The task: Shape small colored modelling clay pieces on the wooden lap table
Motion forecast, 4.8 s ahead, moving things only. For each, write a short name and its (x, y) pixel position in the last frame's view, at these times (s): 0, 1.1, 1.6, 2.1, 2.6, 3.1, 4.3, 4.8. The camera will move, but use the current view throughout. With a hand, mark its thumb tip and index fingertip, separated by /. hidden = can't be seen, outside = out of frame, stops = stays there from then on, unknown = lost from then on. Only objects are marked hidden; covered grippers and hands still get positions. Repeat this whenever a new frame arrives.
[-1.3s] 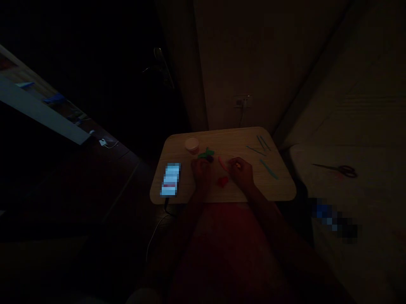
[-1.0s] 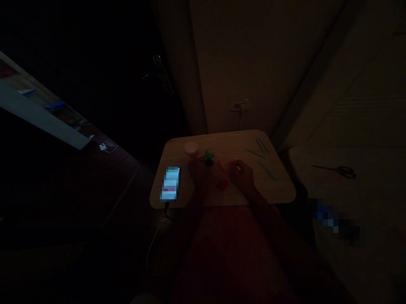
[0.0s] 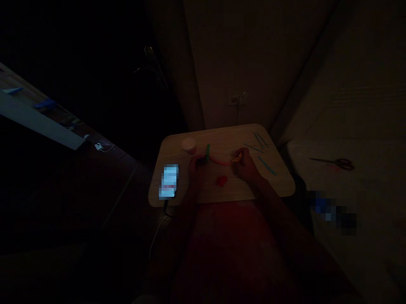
green clay piece: (207, 153) (212, 152) (230, 145) (233, 149) (236, 145) (238, 142) hidden (235, 152)
pink clay strip: (219, 162) (219, 162) (219, 162) (219, 162) (219, 162) (219, 162) (219, 160) (222, 152)
left hand: (203, 163)/(203, 158) (211, 164)/(206, 164) (204, 158)/(203, 163) (200, 156)/(198, 163) (194, 150)/(195, 166) (203, 158)/(201, 161) (200, 163)/(197, 166) (211, 166)/(212, 159)
right hand: (235, 164)/(234, 154) (217, 157)/(216, 158) (228, 142)/(230, 153) (235, 135)/(236, 145) (249, 127)/(244, 147) (234, 131)/(238, 137) (227, 160)/(224, 158) (210, 158)/(210, 158)

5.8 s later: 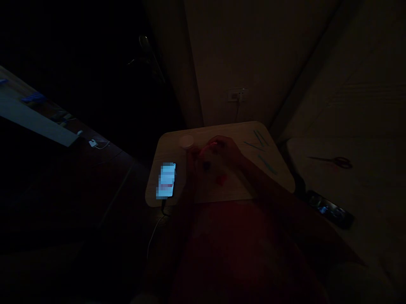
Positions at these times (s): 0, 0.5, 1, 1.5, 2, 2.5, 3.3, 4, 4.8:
pink clay strip: (209, 147) (205, 152) (201, 157) (195, 158) (195, 161) (193, 162) (192, 163) hidden hidden
small round tub with pale lid: (187, 143) (187, 143) (187, 143) (187, 143) (187, 143) (187, 143) (187, 143) (188, 147) (190, 152)
left hand: (203, 154)/(199, 150) (207, 153)/(205, 153) (206, 156)/(204, 152) (195, 154)/(196, 157) (202, 160)/(198, 158) (199, 160)/(198, 162) (198, 161)/(196, 162) (198, 148)/(188, 147) (200, 157)/(191, 155)
right hand: (210, 146)/(209, 146) (209, 151)/(207, 149) (205, 159)/(204, 156) (219, 144)/(217, 144) (202, 144)/(199, 139) (190, 137)/(187, 138) (190, 137)/(188, 139) (198, 141)/(195, 141) (196, 150)/(195, 149)

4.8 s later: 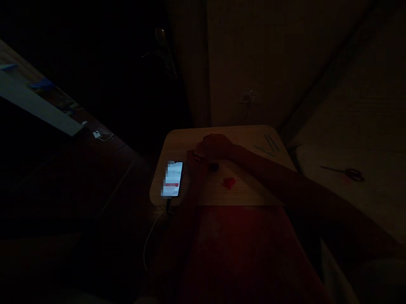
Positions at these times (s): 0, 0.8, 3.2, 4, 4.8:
small round tub with pale lid: (199, 152) (199, 153) hidden (196, 146) (193, 144)
left hand: (208, 157)/(199, 154) (206, 156)/(198, 157) (204, 155)/(196, 154) (203, 152)/(195, 150) (197, 147)/(188, 145)

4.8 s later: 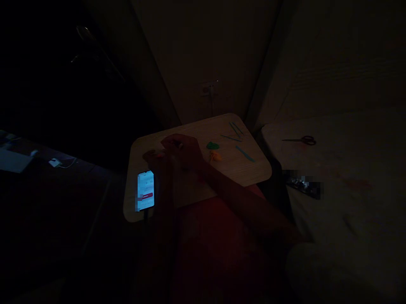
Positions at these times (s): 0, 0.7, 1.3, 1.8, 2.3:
left hand: (165, 152)/(155, 152) (193, 162)/(190, 160) (188, 162)/(190, 159) (180, 158)/(185, 157) (183, 161)/(185, 159)
right hand: (163, 143)/(161, 143) (193, 154)/(191, 153) (191, 159)/(188, 161) (182, 163)/(182, 164) (184, 165)/(181, 159)

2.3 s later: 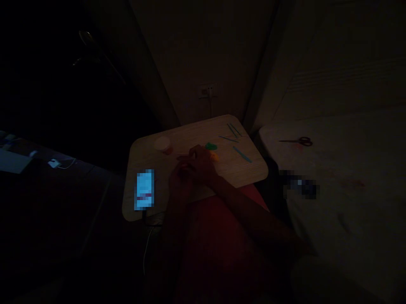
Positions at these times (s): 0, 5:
right hand: (182, 166)/(179, 160) (186, 169)/(186, 166)

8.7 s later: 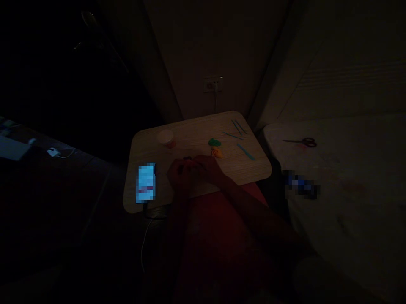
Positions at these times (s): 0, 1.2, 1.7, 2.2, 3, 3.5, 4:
left hand: (188, 161)/(190, 164) (192, 161)/(191, 159) (192, 166)/(194, 158) (189, 164)/(192, 157) (188, 163)/(192, 158) (189, 163)/(191, 156) (188, 165)/(188, 157)

